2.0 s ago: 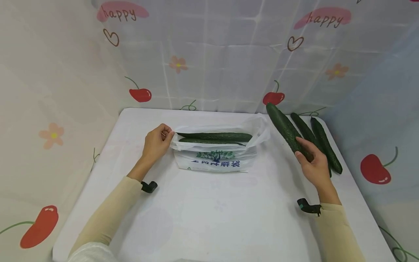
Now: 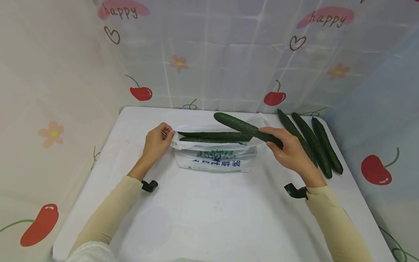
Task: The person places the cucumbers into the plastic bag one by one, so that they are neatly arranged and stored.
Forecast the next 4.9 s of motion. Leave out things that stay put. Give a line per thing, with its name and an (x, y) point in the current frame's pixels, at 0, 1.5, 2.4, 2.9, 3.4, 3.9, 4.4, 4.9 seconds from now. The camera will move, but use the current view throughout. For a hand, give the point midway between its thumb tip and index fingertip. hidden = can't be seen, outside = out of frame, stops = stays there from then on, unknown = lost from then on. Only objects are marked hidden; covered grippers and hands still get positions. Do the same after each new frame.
short thick green cucumber: (247, 129) (214, 137) stops
right hand: (265, 138) (230, 138) (225, 135) (228, 136) (246, 129) (288, 129) (305, 145) (307, 150)

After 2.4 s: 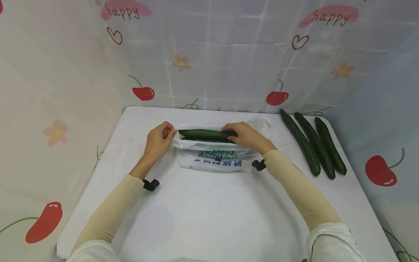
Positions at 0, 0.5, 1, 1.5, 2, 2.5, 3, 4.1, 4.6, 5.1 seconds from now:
right hand: (227, 135) (230, 135) (248, 129) (290, 129) (307, 145) (310, 151) (311, 151) (313, 149) stops

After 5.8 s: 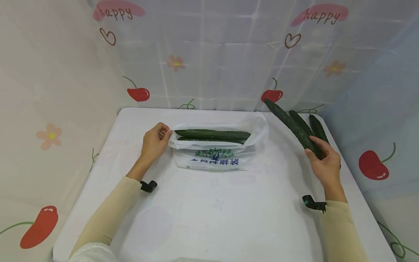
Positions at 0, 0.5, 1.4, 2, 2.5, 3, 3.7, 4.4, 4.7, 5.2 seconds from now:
long pointed green cucumber: (297, 130) (295, 126) (269, 126) (245, 131) (226, 136) (219, 135) (215, 138) stops
right hand: (310, 143) (309, 140) (290, 138) (268, 139) (251, 140) (241, 136) (233, 136) (239, 137) (245, 141) (247, 138)

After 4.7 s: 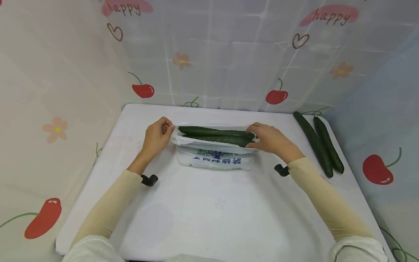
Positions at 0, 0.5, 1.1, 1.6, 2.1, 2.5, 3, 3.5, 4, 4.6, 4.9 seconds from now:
long curved green cucumber: (317, 143) (317, 143) (317, 143) (317, 143) (316, 142) (315, 142) (315, 142) (314, 141) (312, 134) (304, 123) (292, 118)
right hand: (249, 141) (251, 138) (268, 130) (314, 137) (320, 145) (320, 145) (320, 145) (320, 145) (321, 141) (311, 134) (303, 133)

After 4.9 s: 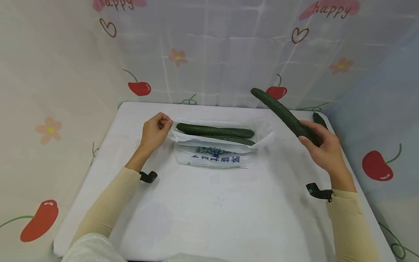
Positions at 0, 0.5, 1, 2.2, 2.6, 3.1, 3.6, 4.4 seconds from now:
long curved green cucumber: (290, 119) (262, 124) (236, 129) (216, 132) stops
right hand: (302, 131) (279, 135) (256, 135) (222, 132) (224, 131) (226, 130) (227, 132) (227, 133)

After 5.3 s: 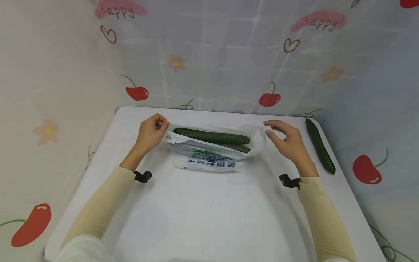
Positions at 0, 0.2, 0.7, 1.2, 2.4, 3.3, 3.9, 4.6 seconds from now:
dark green cucumber with stem: (319, 146) (319, 146) (319, 146) (318, 145) (319, 146) (308, 137) (298, 131) (282, 124)
right hand: (269, 127) (286, 130) (324, 144) (324, 151) (327, 151) (317, 145) (307, 138) (294, 132)

